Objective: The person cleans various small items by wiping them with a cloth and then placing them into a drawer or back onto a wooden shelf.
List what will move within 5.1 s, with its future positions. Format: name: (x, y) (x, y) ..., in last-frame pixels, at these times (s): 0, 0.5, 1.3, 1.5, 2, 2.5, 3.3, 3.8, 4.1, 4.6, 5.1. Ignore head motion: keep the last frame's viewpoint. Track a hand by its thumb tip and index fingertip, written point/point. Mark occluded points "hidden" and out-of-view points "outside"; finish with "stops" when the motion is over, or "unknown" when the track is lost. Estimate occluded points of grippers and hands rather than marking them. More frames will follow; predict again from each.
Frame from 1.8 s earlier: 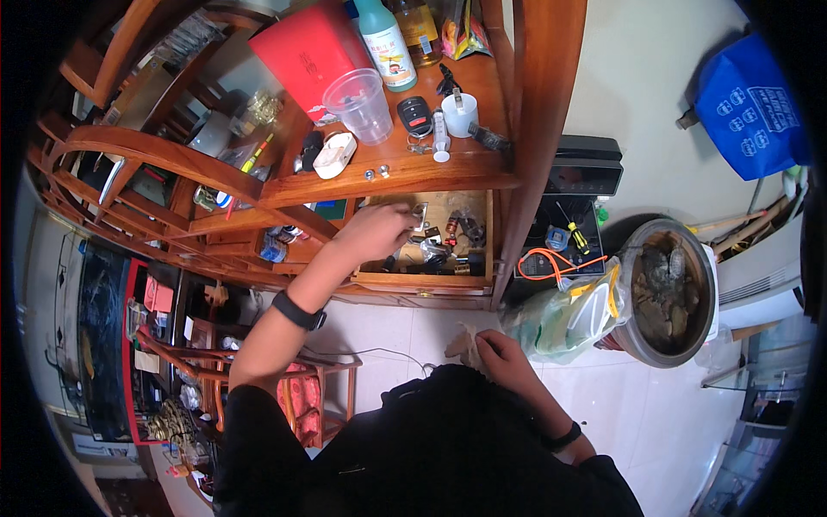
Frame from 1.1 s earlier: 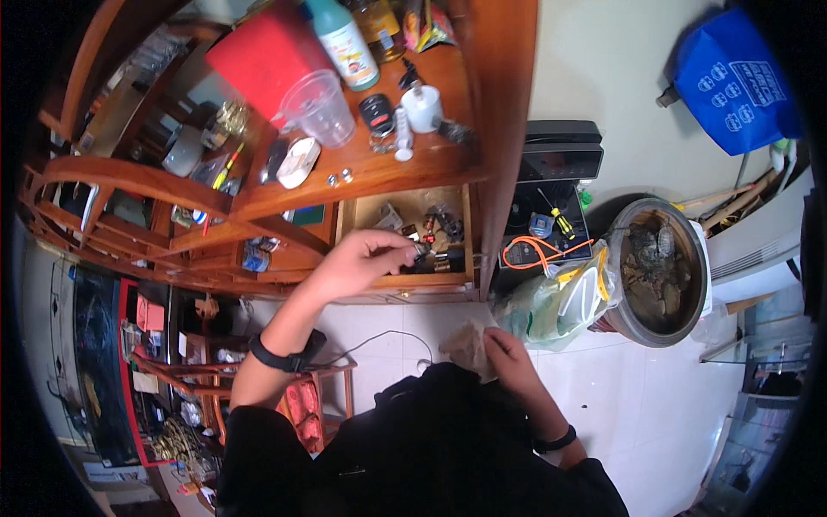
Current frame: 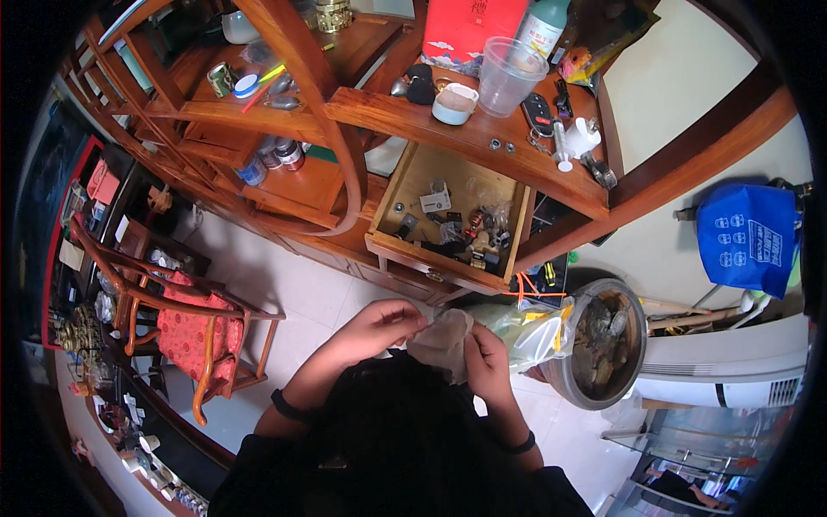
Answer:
beige wiping cloth: (442, 343) (440, 336) (435, 340) (434, 338) (432, 348) (434, 329) (443, 336) (441, 341) (458, 336) stops
left hand: (423, 323)/(425, 327) (425, 326)/(429, 327) (428, 334)/(432, 335) (425, 334)/(427, 335) (418, 340)/(421, 341) (422, 341)/(424, 331) (422, 354)/(434, 342) (427, 352)/(440, 338) (445, 318)/(451, 304) (503, 152)/(516, 137) (470, 221)/(485, 209)
right hand: (460, 338)/(458, 339) (449, 345)/(440, 337) (444, 341)/(432, 339) (442, 347)/(431, 341) (435, 357)/(427, 350) (437, 350)/(430, 341) (442, 351)/(437, 337) (441, 353)/(437, 338) (461, 352)/(460, 336) (459, 352)/(456, 338) (462, 345)/(461, 330)

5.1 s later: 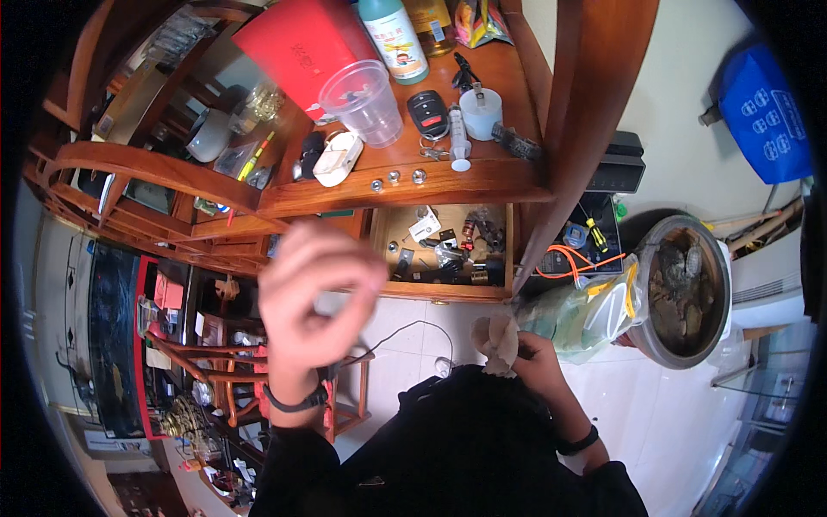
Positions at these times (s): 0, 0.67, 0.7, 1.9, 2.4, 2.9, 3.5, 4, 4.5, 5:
beige wiping cloth: (496, 343) (487, 352) (489, 352) (452, 349) (462, 358) (468, 358) (479, 346) (470, 354) (457, 341) (472, 329)
blue and white coin battery pack: (425, 226) (421, 219) (420, 217) (413, 334) (430, 344) (435, 345) (443, 342) (443, 331) (426, 324) (441, 340)
left hand: (379, 275)/(381, 262) (411, 235)/(410, 216) (411, 235)/(409, 216) (399, 363)/(398, 349) (425, 353)/(426, 324) (429, 351)/(430, 322) (439, 345)/(441, 321) (435, 338)/(434, 316) (423, 332)/(420, 308) (441, 352)/(438, 319)
right hand: (500, 357)/(496, 340) (492, 365)/(486, 350) (493, 365)/(487, 349) (445, 354)/(440, 331) (458, 362)/(449, 343) (462, 367)/(454, 349) (477, 364)/(465, 348) (470, 353)/(460, 335) (459, 353)/(445, 333) (473, 341)/(458, 315)

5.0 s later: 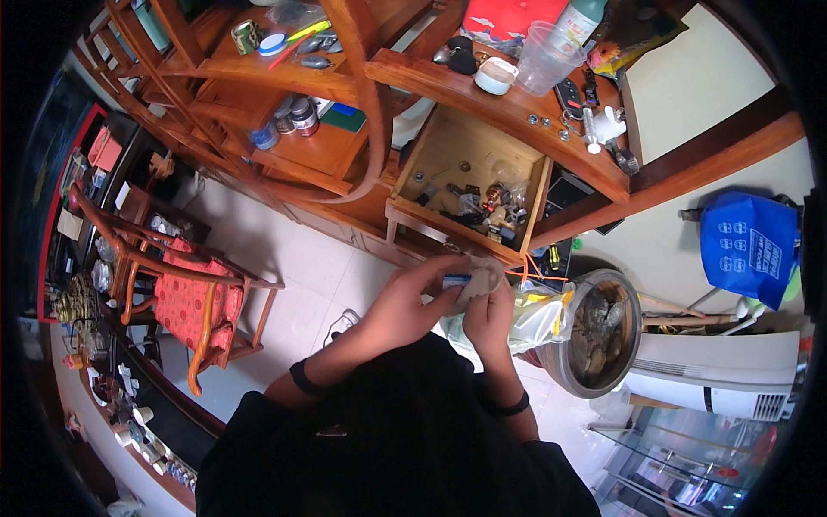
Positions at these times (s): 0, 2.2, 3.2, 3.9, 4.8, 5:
beige wiping cloth: (478, 282) (462, 295) (519, 310) (525, 315) (512, 320) (512, 322)
blue and white coin battery pack: (455, 280) (446, 305) (540, 216) (593, 69) (592, 91) (592, 91)
left hand: (450, 292)/(460, 260) (439, 315)/(455, 270) (519, 214)/(529, 190) (585, 67)/(582, 54) (397, 176)/(409, 174) (398, 179)/(407, 176)
right hand: (473, 293)/(471, 264) (470, 303)/(462, 288) (540, 305)/(531, 288) (545, 303)/(526, 293) (534, 302)/(515, 296) (532, 308)/(512, 302)

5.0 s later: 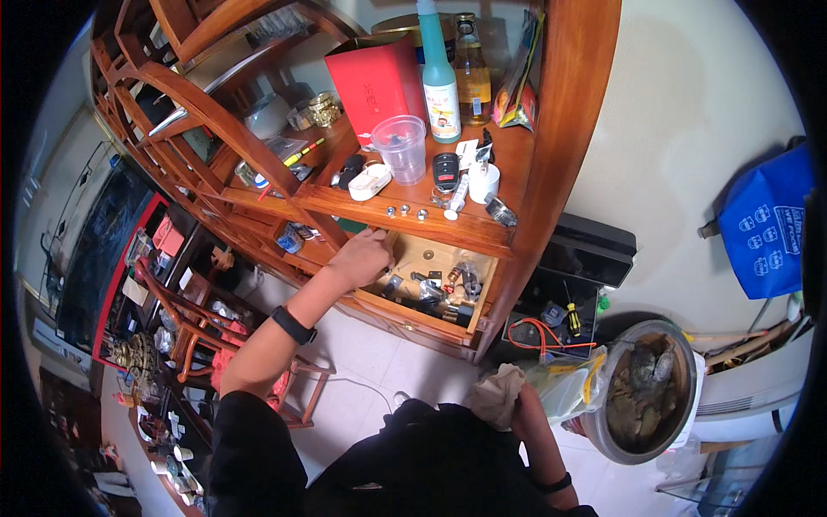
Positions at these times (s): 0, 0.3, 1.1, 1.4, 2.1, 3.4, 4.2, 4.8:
beige wiping cloth: (496, 394) (489, 393) (395, 368) (375, 368) (364, 368) (344, 376) (349, 375) (361, 385)
left hand: (378, 272)/(387, 269) (381, 274)/(387, 268) (372, 374)/(375, 359) (346, 370)/(348, 358) (341, 374)/(349, 355) (333, 374)/(340, 349) (335, 367)/(342, 353) (342, 381)/(347, 370)
right hand: (517, 378)/(497, 375) (508, 377)/(489, 373) (393, 370)/(386, 367) (372, 373)/(372, 373) (367, 365)/(361, 355) (350, 359)/(346, 357) (358, 370)/(355, 364) (365, 364)/(361, 373)

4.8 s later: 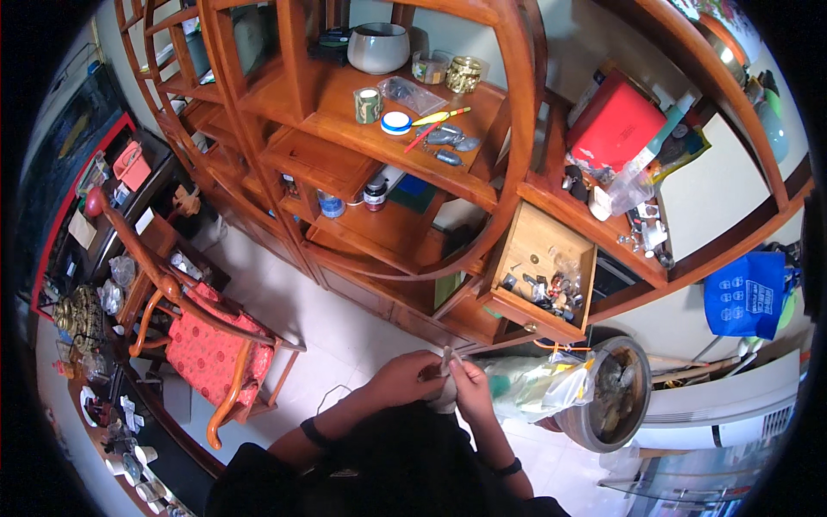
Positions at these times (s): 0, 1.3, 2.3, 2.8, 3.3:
beige wiping cloth: (446, 384) (464, 367) (455, 380) (459, 374) (489, 364)
left hand: (444, 383)/(440, 369) (453, 374)/(458, 360) (442, 376)/(444, 369) (452, 375)/(452, 365) (488, 374)/(489, 362)
right hand: (453, 362)/(443, 371) (471, 363)/(460, 368) (457, 376)/(452, 376) (466, 363)/(459, 364) (495, 368)/(489, 356)

